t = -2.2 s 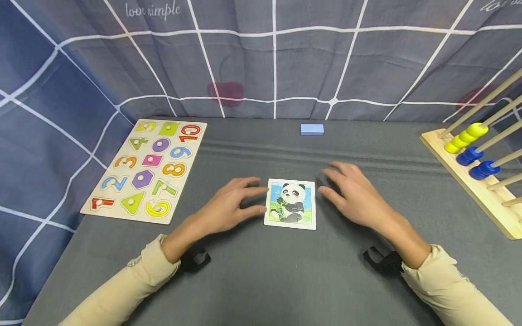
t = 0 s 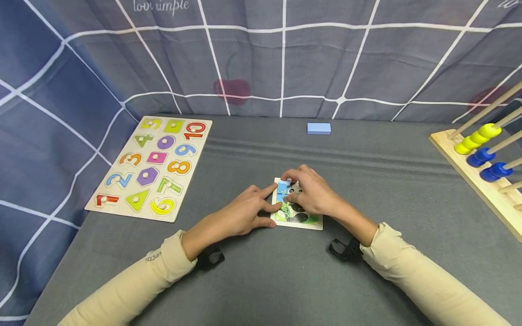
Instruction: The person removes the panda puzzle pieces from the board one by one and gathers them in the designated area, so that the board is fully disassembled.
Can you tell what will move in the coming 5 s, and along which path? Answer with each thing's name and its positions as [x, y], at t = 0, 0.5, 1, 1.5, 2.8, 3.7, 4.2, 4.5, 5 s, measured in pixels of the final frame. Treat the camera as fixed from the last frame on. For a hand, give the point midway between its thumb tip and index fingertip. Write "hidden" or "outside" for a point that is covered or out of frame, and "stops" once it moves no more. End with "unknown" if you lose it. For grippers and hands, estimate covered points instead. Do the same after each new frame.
blue sky corner puzzle piece: [283, 187] [282, 188] [287, 184] [302, 190] [337, 187] [337, 189] [339, 187] stops
right hand: [283, 191] [282, 189] [287, 186] [303, 190] [336, 189] [334, 187] [309, 195] [295, 196] [287, 197]

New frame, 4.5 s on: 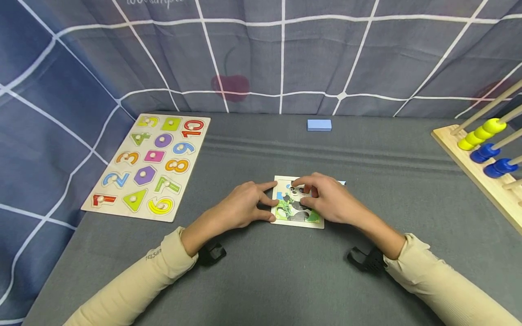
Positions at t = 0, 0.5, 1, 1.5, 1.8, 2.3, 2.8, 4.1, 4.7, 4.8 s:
white panda head puzzle piece: [297, 188] [296, 189] [295, 188] [296, 188] [296, 188] [298, 186] [298, 185] [302, 184] [333, 186] [338, 187]
right hand: [296, 195] [288, 196] [288, 196] [288, 197] [289, 193] [297, 187] [298, 186] [304, 182] [337, 184] [343, 184]

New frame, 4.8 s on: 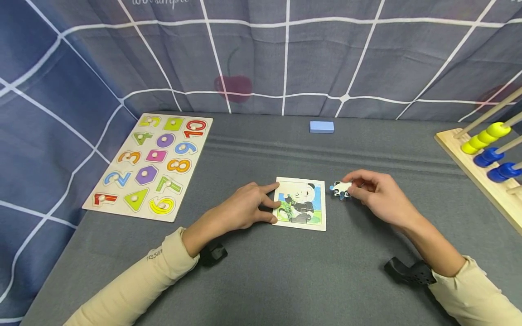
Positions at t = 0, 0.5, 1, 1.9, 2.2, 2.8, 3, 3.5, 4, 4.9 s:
white panda head puzzle piece: [341, 188] [361, 190] stops
right hand: [345, 186] [367, 187] [366, 191] [362, 194] [363, 192] [338, 196] [323, 201] [309, 201] stops

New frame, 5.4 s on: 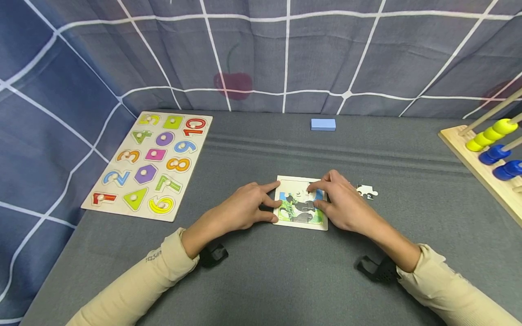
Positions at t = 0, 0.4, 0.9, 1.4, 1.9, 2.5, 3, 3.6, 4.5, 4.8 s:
blue corner puzzle piece with panda ear: [316, 192] [316, 192] [316, 190] [316, 188] [314, 189] [319, 189] [343, 189] [368, 192] [389, 194] [388, 194]
right hand: [310, 198] [310, 198] [311, 192] [311, 192] [311, 191] [318, 190] [341, 187] [366, 193] [389, 194] [386, 195]

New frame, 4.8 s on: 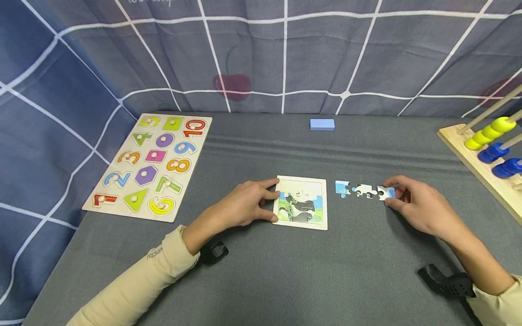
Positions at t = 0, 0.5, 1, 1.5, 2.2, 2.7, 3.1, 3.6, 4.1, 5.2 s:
right hand: [385, 194] [386, 194] [384, 194] [387, 190] [332, 206] [298, 205] [287, 204] stops

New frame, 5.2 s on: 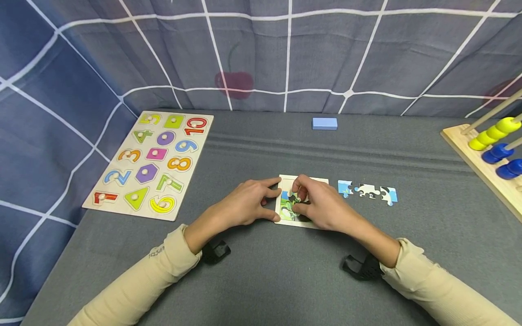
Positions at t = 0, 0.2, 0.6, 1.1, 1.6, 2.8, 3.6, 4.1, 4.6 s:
blue and green bamboo puzzle piece: [288, 198] [288, 199] [287, 199] [287, 198] [287, 199] [299, 205] [344, 208] stops
right hand: [292, 202] [294, 201] [295, 199] [292, 202] [294, 201] [306, 208] [349, 210] [353, 205] [352, 209]

